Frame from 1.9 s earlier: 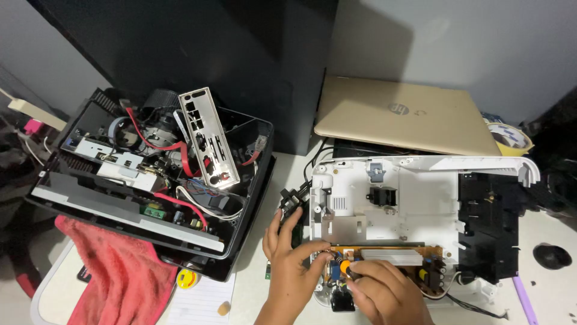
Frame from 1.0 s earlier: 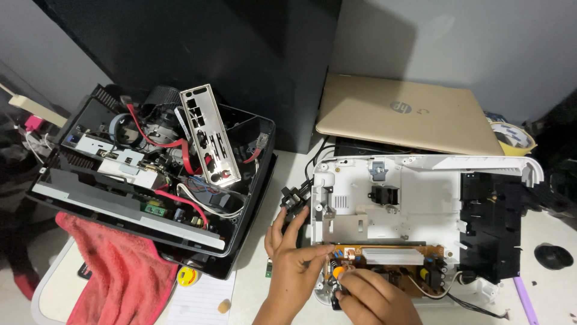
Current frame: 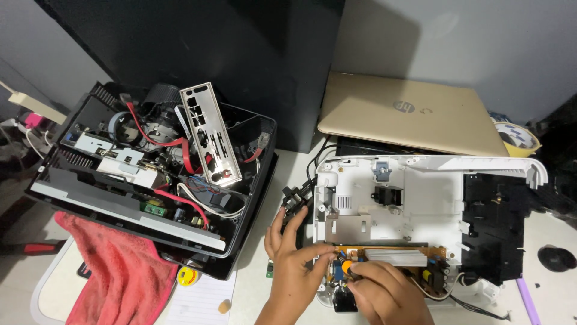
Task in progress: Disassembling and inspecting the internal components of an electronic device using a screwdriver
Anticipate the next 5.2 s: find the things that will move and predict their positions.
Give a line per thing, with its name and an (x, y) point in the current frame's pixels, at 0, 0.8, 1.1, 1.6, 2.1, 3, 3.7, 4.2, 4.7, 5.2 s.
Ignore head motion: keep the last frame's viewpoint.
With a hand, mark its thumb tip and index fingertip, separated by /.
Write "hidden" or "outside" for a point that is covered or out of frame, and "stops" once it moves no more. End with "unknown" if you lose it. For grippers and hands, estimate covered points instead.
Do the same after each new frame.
orange and black screwdriver: (353, 272) (371, 276) (362, 279) (359, 274) (357, 275) (356, 273) (349, 267) (347, 266) (355, 272) (357, 261)
right hand: (351, 286)/(357, 285) (366, 278)/(372, 283) (360, 286)/(369, 288) (360, 284)/(368, 287) (356, 288)/(365, 290) (354, 287)/(362, 287) (361, 292)/(349, 271) (359, 284)/(343, 271) (347, 282)/(344, 274) (348, 281)/(345, 256)

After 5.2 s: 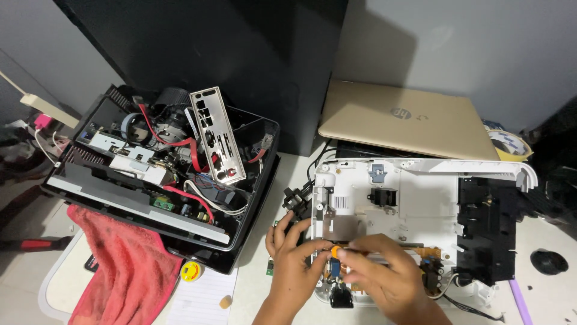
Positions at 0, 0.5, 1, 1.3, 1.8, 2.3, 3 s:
orange and black screwdriver: (353, 255) (343, 256) (342, 259) (327, 257) (331, 256) (335, 257) (340, 272)
right hand: (345, 275)/(343, 250) (343, 279)/(330, 257) (333, 280)/(330, 263) (337, 279)/(323, 265) (341, 278)/(331, 263) (345, 285)/(336, 269) (335, 282)/(333, 261)

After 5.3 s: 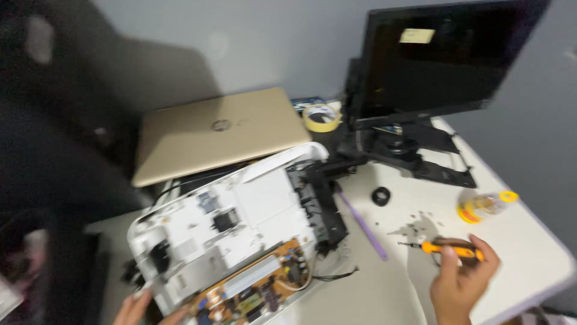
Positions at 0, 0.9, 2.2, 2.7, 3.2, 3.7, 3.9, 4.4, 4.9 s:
orange and black screwdriver: (451, 250) (272, 291) outside (271, 319) outside outside outside outside outside
left hand: (198, 307)/(165, 289) outside outside/(212, 323) (168, 324)/(177, 309) (163, 321)/(172, 302) (164, 321)/(176, 301) (166, 320)/(178, 300) (171, 318)/(184, 299) (174, 315)/(185, 298)
right hand: (451, 251)/(472, 241) (276, 291)/(280, 260) outside/(266, 320) (272, 323)/(275, 298) outside outside outside outside outside/(209, 317)

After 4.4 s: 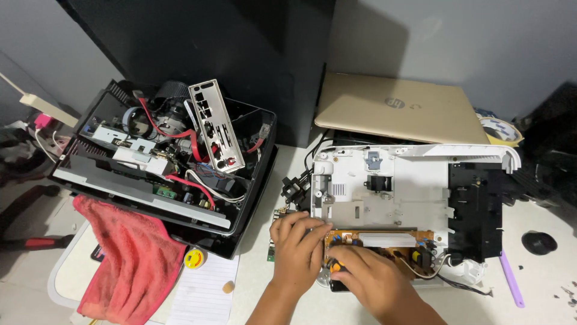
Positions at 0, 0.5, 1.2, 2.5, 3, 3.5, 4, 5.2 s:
orange and black screwdriver: (336, 266) (347, 265) hidden (331, 273) (356, 275) (370, 273) (384, 270) (392, 283)
white plastic device casing: (404, 208) (404, 208) (405, 209) (404, 208) (405, 209) (406, 209) (404, 210) (393, 225)
left hand: (315, 235)/(331, 226) (317, 234)/(332, 226) (313, 234)/(330, 227) (315, 236)/(332, 228) (317, 237)/(333, 230) (316, 236)/(332, 228) (349, 271)/(344, 245) (356, 269)/(354, 265)
right hand: (334, 277)/(331, 255) (342, 275)/(344, 250) (324, 302)/(318, 287) (336, 278)/(340, 278) (342, 271)/(342, 271) (350, 273)/(347, 281) (364, 264)/(362, 260) (409, 296)/(404, 286)

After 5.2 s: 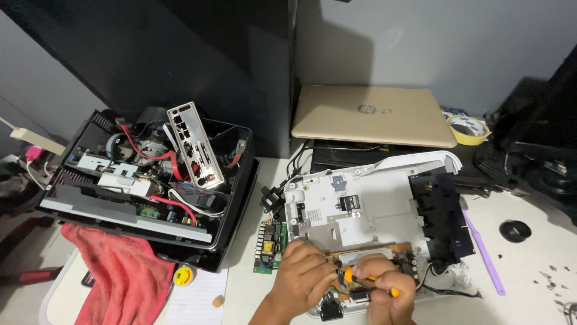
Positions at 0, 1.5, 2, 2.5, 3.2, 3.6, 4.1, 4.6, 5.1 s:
orange and black screwdriver: (370, 282) outside outside outside (379, 281) (378, 287) (372, 284) (355, 299) (352, 297)
white plastic device casing: (373, 226) (357, 212) (357, 212) (359, 223) (373, 219) stops
right hand: (385, 292)/(382, 283) outside outside outside (382, 290)/(388, 266) (382, 296)/(388, 269) (376, 292)/(380, 269) (375, 304)/(364, 293) (354, 304)/(361, 289)

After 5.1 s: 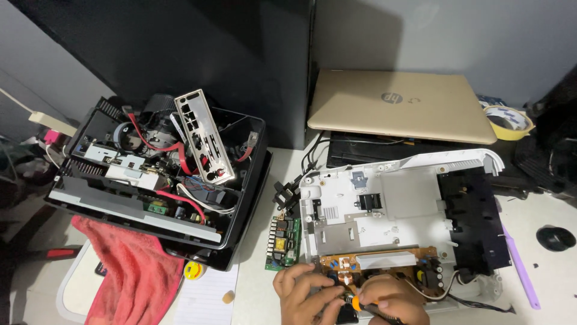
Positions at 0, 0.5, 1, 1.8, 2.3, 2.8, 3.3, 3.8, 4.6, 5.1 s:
orange and black screwdriver: (371, 310) (374, 303) (405, 303) (405, 323) outside outside (401, 324) outside outside outside
left hand: (343, 295)/(343, 289) (349, 309)/(329, 266) (340, 308)/(324, 266) (355, 324)/(343, 290) (371, 271)/(377, 242) (381, 261)/(375, 243) (379, 260)/(379, 241) (374, 262)/(379, 245) (384, 270)/(384, 238) (347, 290)/(342, 287)
right hand: (374, 317)/(381, 302) (372, 313)/(380, 296) (415, 306)/(418, 292) outside/(413, 318) outside/(413, 324) outside outside/(415, 320) outside/(413, 323) outside/(414, 321) outside/(425, 320)

